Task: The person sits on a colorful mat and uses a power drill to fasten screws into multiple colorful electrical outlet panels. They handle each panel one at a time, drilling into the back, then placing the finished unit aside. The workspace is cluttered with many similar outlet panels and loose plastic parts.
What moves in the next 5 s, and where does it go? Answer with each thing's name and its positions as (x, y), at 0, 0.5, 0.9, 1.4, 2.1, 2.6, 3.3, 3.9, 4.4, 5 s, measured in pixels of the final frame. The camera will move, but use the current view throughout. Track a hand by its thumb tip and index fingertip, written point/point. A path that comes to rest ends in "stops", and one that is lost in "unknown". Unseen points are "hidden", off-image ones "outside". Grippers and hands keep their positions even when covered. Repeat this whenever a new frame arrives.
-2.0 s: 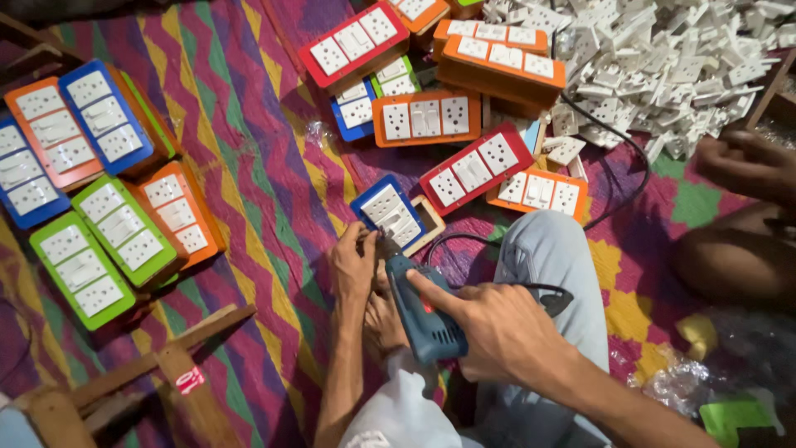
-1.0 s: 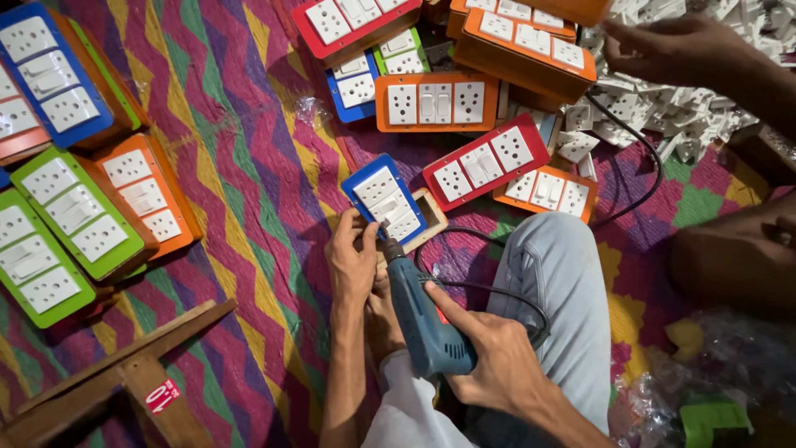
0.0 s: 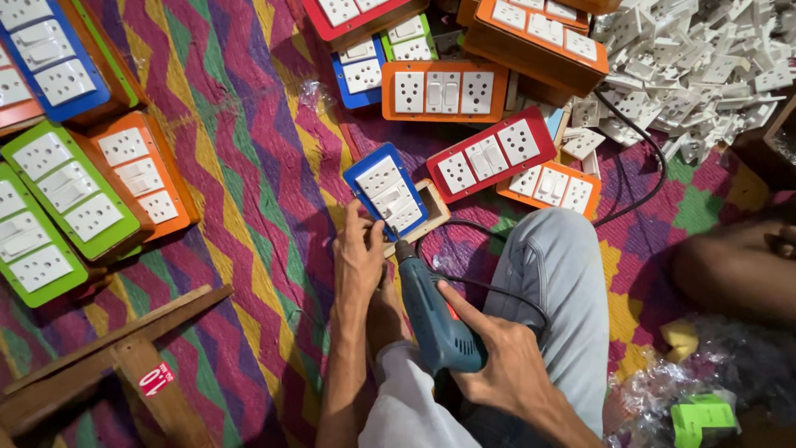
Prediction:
teal power drill: (437, 315) (436, 312) (438, 305) (492, 288) (394, 256) (399, 261) (409, 223) stops
blue outlet panel: (386, 192) (384, 190) (382, 189) (314, 223) (200, 257) (289, 246) (349, 260) (339, 252) (346, 255) (351, 257)
left hand: (379, 223)/(362, 201) (379, 220)/(361, 198) (377, 223)/(363, 200) (324, 235)/(302, 217) (186, 282)/(246, 234) (253, 263)/(303, 236) (334, 255)/(355, 247) (321, 259)/(351, 255) (325, 253)/(354, 250) (334, 256)/(359, 250)
right hand: (454, 360)/(445, 281) (452, 360)/(444, 280) (455, 351)/(447, 270) (501, 355)/(514, 259) (410, 315)/(395, 261) (418, 319)/(409, 248) (373, 305)/(349, 255) (365, 282)/(341, 251) (374, 285)/(347, 251) (379, 277)/(358, 252)

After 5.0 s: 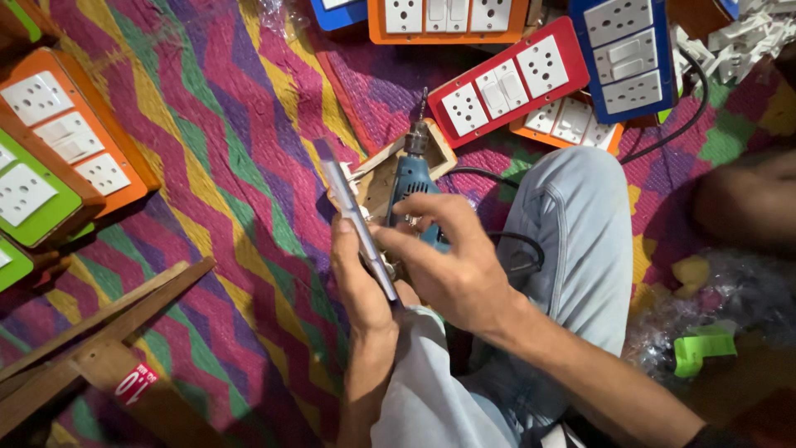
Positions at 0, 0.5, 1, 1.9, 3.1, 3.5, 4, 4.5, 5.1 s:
teal power drill: (413, 184) (413, 184) (413, 184) (413, 184) (413, 184) (413, 184) (413, 184) (386, 186) (583, 273)
blue outlet panel: (357, 224) (359, 211) (369, 215) (373, 210) (354, 189) (354, 189) (292, 186) (277, 176) (344, 151)
left hand: (337, 225)/(365, 215) (337, 217)/(371, 215) (340, 220)/(375, 219) (347, 223)/(370, 219) (353, 214)/(380, 218) (360, 214)/(387, 226) (307, 214)/(338, 221) (315, 221)/(304, 206) (419, 227)/(382, 174)
right hand: (399, 250)/(376, 224) (412, 244)/(385, 202) (416, 252)/(390, 213) (413, 268)/(383, 232) (382, 204)/(388, 201) (383, 201)/(386, 200) (389, 201)/(395, 180) (443, 288)/(465, 155) (602, 363)/(650, 250)

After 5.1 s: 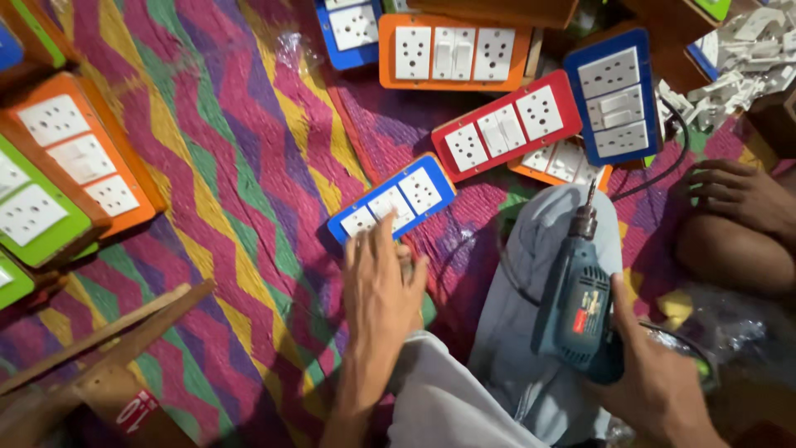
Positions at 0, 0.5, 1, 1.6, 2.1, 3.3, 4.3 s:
teal power drill: (577, 305) (578, 298) (586, 304) (776, 321) (528, 268) (502, 295) (468, 303)
blue outlet panel: (391, 205) (317, 288) hidden hidden (275, 428) stops
wooden box for blue panel: (396, 217) (338, 285) hidden hidden hidden (277, 390) (277, 390)
red outlet panel: (505, 127) (505, 127) (505, 127) (444, 192) (396, 204) (406, 205) (390, 205)
wooden box for red panel: (507, 137) (507, 137) (507, 137) (450, 200) (395, 215) (367, 201) (367, 201)
left hand: (426, 257)/(393, 207) (360, 294)/(288, 272) (388, 293)/(323, 259) (428, 222)/(422, 159) (407, 218)/(396, 175) (406, 221)/(388, 192) (380, 224)/(359, 202)
right hand: (589, 385)/(631, 282) (574, 364)/(623, 258) (588, 376)/(623, 258) (707, 383)/(711, 282) (544, 347)/(528, 299) (526, 367)/(508, 263) (484, 364)/(468, 272)

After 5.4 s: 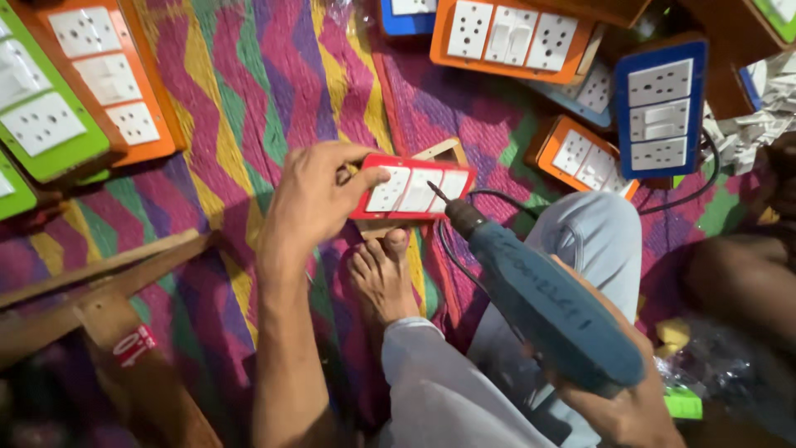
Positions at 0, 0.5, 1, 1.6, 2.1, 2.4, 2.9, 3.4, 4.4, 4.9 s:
teal power drill: (550, 305) (514, 281) (510, 276) (528, 282) (527, 285) (513, 288) (519, 293) (504, 289) (575, 250) (591, 251)
red outlet panel: (410, 189) (418, 157) (413, 165) (444, 152) (440, 154) (434, 152) (433, 149) (421, 147) (353, 147) (420, 175)
left hand: (386, 169)/(376, 152) (395, 144)/(388, 114) (387, 159)/(382, 160) (416, 169)/(407, 135) (413, 176)/(404, 137) (412, 188)/(396, 141) (414, 192)/(397, 146) (407, 191)/(392, 147) (333, 188)/(332, 158) (446, 233)/(438, 209)
right hand: (554, 369)/(556, 270) (515, 352)/(524, 252) (509, 344)/(517, 251) (526, 356)/(532, 285) (521, 355)/(521, 299) (517, 353)/(522, 279) (521, 358)/(519, 292) (512, 355)/(509, 277) (560, 287)/(583, 224) (577, 289)/(585, 225)

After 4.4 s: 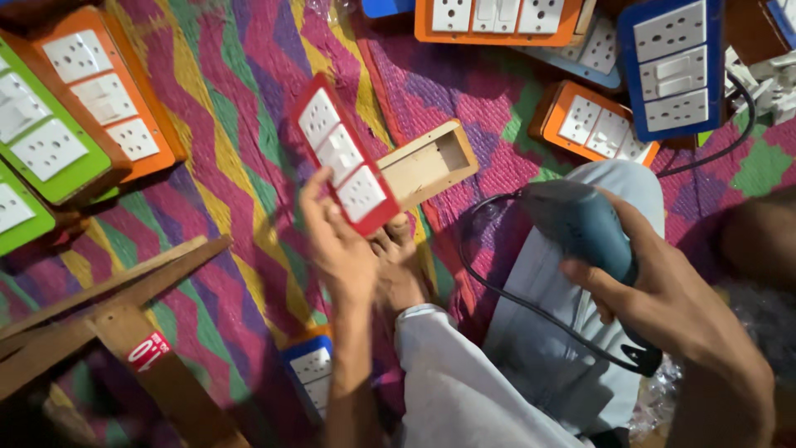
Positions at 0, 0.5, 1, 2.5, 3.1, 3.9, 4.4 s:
teal power drill: (585, 230) (602, 230) (601, 225) (606, 242) (604, 241) (598, 227) (584, 230)
red outlet panel: (341, 154) (413, 172) (430, 168) hidden hidden hidden hidden
wooden box for red panel: (417, 172) (417, 172) (444, 145) hidden hidden hidden hidden
left hand: (326, 196)/(321, 168) (447, 227)/(435, 204) (414, 188)/(432, 126) (58, 7)/outside (241, 22)/outside unknown
right hand: (570, 271)/(593, 202) (588, 271)/(595, 203) (593, 270)/(607, 207) (611, 282)/(614, 221) (594, 274)/(614, 215) (579, 260)/(608, 191) (566, 270)/(590, 197)

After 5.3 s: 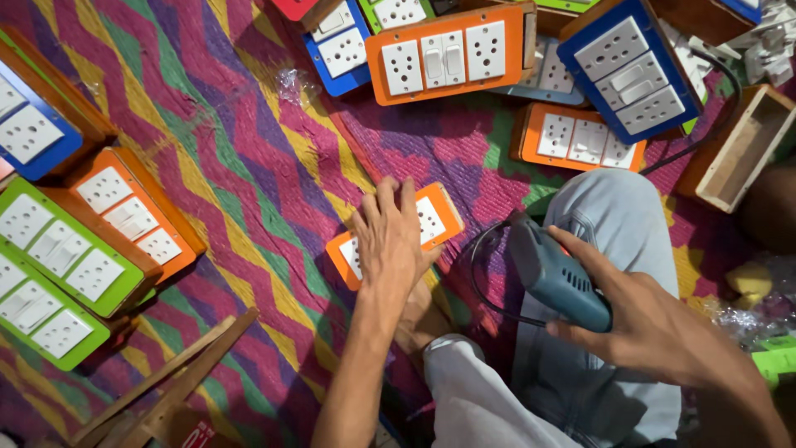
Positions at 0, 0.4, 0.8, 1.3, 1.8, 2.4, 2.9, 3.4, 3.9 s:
teal power drill: (557, 274) (562, 273) (559, 278) (567, 261) (511, 267) (518, 255) (485, 251) (515, 255) (497, 272)
orange outlet panel on wooden box: (394, 236) (392, 216) (395, 216) (394, 210) (399, 210) (397, 201) (399, 219) (403, 212) (402, 206)
left hand: (437, 249)/(411, 185) (433, 227)/(437, 157) (441, 223)/(444, 165) (432, 226)/(402, 165) (422, 210)/(399, 168) (411, 200)/(401, 175) (431, 227)/(398, 192) (416, 204)/(411, 187) (407, 219)/(384, 190)
right hand: (539, 329)/(555, 229) (545, 331)/(561, 233) (540, 338)/(549, 233) (562, 315)/(568, 217) (520, 334)/(527, 239) (542, 322)/(540, 232) (489, 274)/(483, 201) (536, 318)/(525, 286) (523, 335)/(502, 248)

